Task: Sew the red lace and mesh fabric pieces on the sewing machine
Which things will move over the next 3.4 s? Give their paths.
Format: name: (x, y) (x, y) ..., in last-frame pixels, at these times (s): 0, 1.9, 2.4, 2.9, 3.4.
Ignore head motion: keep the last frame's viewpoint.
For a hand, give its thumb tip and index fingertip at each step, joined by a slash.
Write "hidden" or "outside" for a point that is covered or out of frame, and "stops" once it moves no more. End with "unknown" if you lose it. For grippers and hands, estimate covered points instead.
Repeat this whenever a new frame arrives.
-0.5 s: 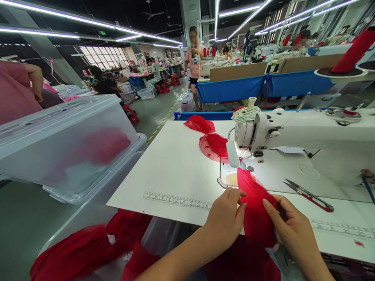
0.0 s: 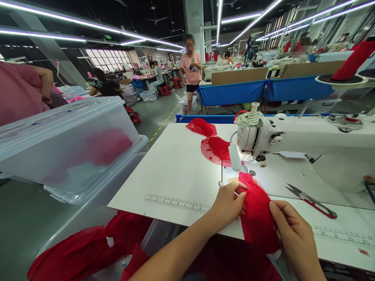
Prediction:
red lace and mesh piece: (258, 212) (259, 203) (252, 213) (257, 215) (250, 216)
left hand: (247, 193)/(248, 194) (248, 188)/(255, 196) (238, 212)/(240, 204) (232, 196)/(229, 195) (243, 182)/(241, 191)

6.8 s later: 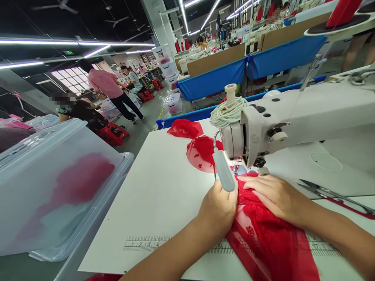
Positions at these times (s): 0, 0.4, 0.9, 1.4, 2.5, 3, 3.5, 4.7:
red lace and mesh piece: (267, 230) (268, 232) (268, 230) (266, 229) (268, 226) (268, 227) (267, 223) (267, 222)
left hand: (229, 194)/(237, 187) (231, 193)/(237, 185) (230, 193)/(237, 181) (230, 192)/(240, 180) (260, 226)/(241, 190) (256, 223)/(240, 185) (255, 221)/(237, 188) (261, 229)/(241, 186)
right hand: (257, 189)/(241, 190) (257, 187)/(244, 191) (257, 185)/(240, 184) (257, 183)/(240, 184) (262, 191)/(250, 196) (261, 186)/(249, 191) (259, 185)/(245, 185) (263, 186)/(252, 195)

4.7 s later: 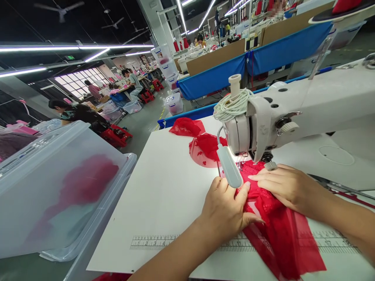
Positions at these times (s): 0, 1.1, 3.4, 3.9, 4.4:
red lace and mesh piece: (274, 219) (271, 214) (230, 169) (242, 182) (260, 200)
rounded red lace and mesh piece: (204, 150) (204, 150) (214, 137) (208, 139) (208, 139)
left hand: (269, 225)/(247, 182) (270, 223)/(247, 188) (213, 146)/(206, 136) (232, 198)/(236, 189) (262, 259)/(259, 256)
right hand: (270, 181)/(259, 191) (276, 185)/(254, 191) unknown

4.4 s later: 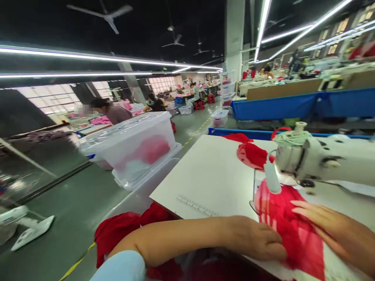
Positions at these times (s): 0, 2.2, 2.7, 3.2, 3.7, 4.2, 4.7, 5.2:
red lace and mesh piece: (287, 222) (298, 194) (299, 193) (289, 204) (287, 218) (281, 219) (281, 218) (284, 220)
left hand: (275, 254)/(272, 255) (274, 201)/(265, 188) unknown

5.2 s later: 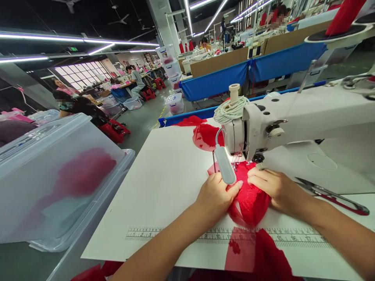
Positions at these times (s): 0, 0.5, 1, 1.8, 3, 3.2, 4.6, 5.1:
red lace and mesh piece: (248, 195) (250, 197) (248, 195) (249, 195) (248, 194) (249, 195) (252, 177) (254, 177)
left hand: (231, 186)/(238, 184) (231, 185)/(239, 184) (230, 184)/(240, 180) (230, 186)/(236, 183) (229, 185)/(236, 183) (231, 186)/(233, 191) (232, 182)/(229, 183) (246, 185)/(234, 187)
right hand: (262, 184)/(249, 189) (266, 185)/(248, 187) (264, 185)/(248, 185) (262, 184)/(251, 187) (263, 184)/(249, 185) (267, 182)/(257, 189) (253, 177)/(266, 189) unknown

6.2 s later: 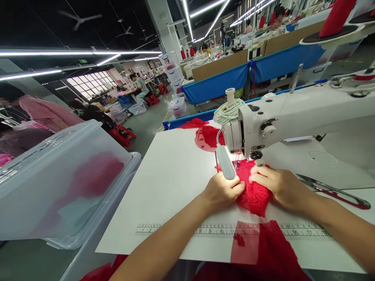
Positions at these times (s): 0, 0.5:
left hand: (236, 183)/(236, 190) (243, 202)/(242, 186)

